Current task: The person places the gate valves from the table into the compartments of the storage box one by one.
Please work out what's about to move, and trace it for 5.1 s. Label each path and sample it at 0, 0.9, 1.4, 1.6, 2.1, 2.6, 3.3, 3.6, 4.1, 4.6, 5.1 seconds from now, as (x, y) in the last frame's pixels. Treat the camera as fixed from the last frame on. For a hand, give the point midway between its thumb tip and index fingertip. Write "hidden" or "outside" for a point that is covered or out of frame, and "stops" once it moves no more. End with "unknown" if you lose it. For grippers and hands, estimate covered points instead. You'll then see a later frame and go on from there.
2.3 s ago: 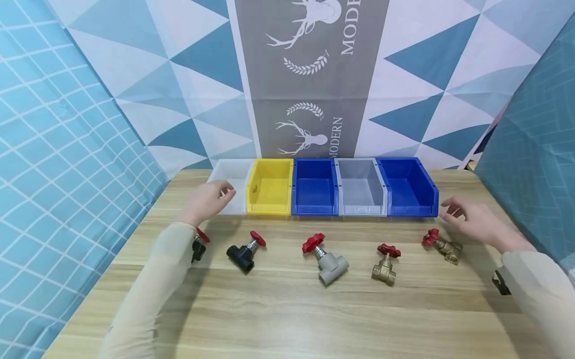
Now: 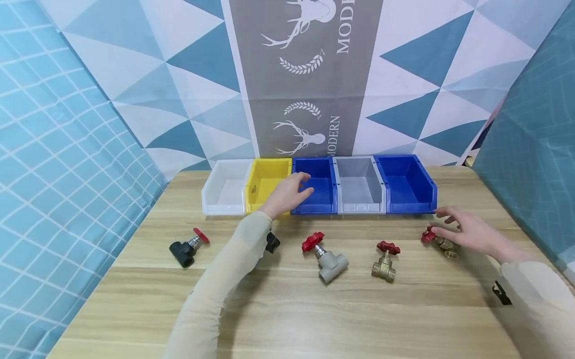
left hand: (308, 183) (328, 182) (336, 182) (336, 181) (337, 182) (333, 182) stops
right hand: (432, 222) (426, 230) (424, 233) (423, 234) (422, 235) stops

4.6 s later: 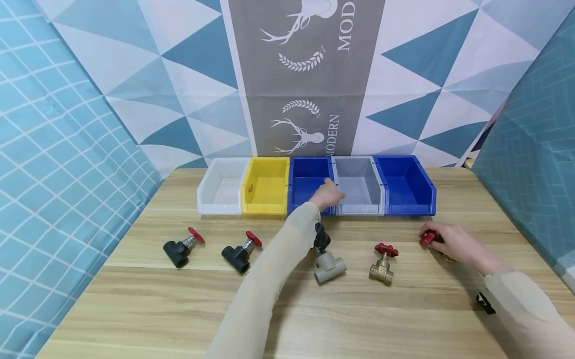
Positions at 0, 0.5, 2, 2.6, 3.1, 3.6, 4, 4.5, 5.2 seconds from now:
brass gate valve with red handwheel: (437, 243) (437, 244) (434, 242) (432, 238) (432, 236) (430, 233) (428, 227) (428, 224) (424, 218)
right hand: (424, 241) (424, 241) (423, 237) (420, 234) (421, 230) (419, 225) (418, 220) (419, 216) (415, 211)

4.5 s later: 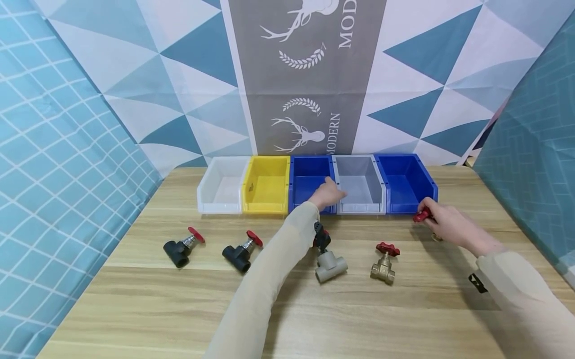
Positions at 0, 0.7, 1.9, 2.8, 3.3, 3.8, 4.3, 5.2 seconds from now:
brass gate valve with red handwheel: (429, 223) (426, 217) (422, 207) (417, 193) (417, 190) (410, 191) (406, 186) (400, 189)
right hand: (420, 216) (416, 210) (412, 201) (409, 187) (410, 182) (406, 183) (401, 180) (396, 180)

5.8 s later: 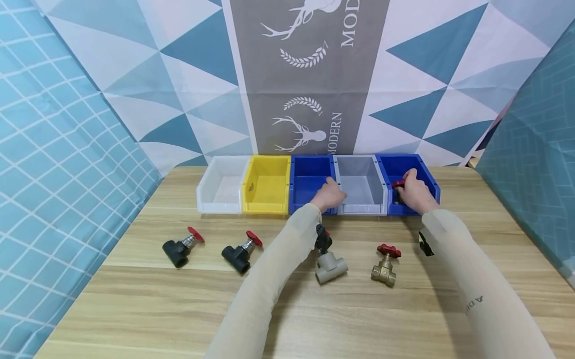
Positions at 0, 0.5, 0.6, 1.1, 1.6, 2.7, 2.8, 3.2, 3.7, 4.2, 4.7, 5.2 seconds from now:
right hand: (400, 182) (395, 185) (394, 186) (394, 186) (393, 186) (393, 187) (392, 187) (394, 188) (395, 194) (391, 200) (386, 209) (386, 218)

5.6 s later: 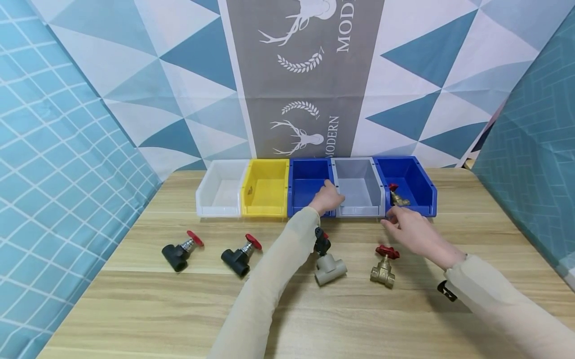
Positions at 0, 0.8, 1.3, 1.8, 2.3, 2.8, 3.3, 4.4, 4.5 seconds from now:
right hand: (383, 222) (382, 235) (382, 248) (380, 257) (376, 256) (373, 254) (371, 253) (370, 257) (370, 258)

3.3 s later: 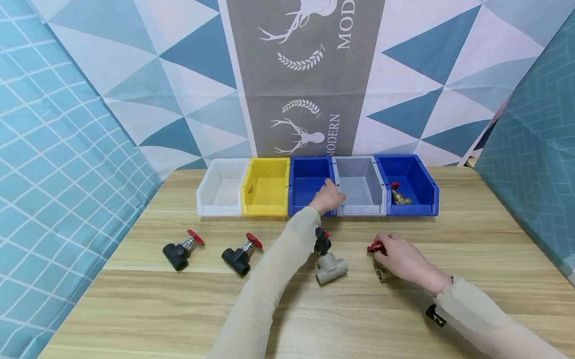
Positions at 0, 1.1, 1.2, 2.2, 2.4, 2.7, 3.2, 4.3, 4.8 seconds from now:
brass gate valve with red handwheel: (380, 261) (380, 262) (380, 262) (378, 258) (377, 256) (376, 255) (373, 252) (365, 232) (366, 222)
right hand: (372, 252) (371, 257) (371, 257) (370, 253) (369, 251) (368, 251) (363, 247) (358, 225) (359, 217)

